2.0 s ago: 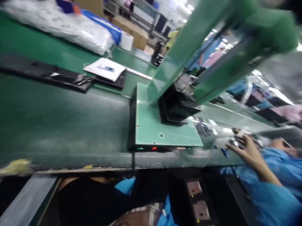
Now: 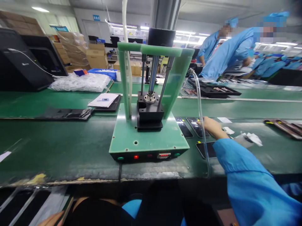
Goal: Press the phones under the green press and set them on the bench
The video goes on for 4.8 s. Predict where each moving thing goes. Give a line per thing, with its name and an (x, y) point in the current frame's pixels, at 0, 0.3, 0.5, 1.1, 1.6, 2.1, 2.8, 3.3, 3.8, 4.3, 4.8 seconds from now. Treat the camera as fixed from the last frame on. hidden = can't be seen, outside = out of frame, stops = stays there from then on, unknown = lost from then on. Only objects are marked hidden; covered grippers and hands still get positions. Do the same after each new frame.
black smartphone: (198, 127) (200, 125) (202, 123) (207, 119) (201, 120) stops

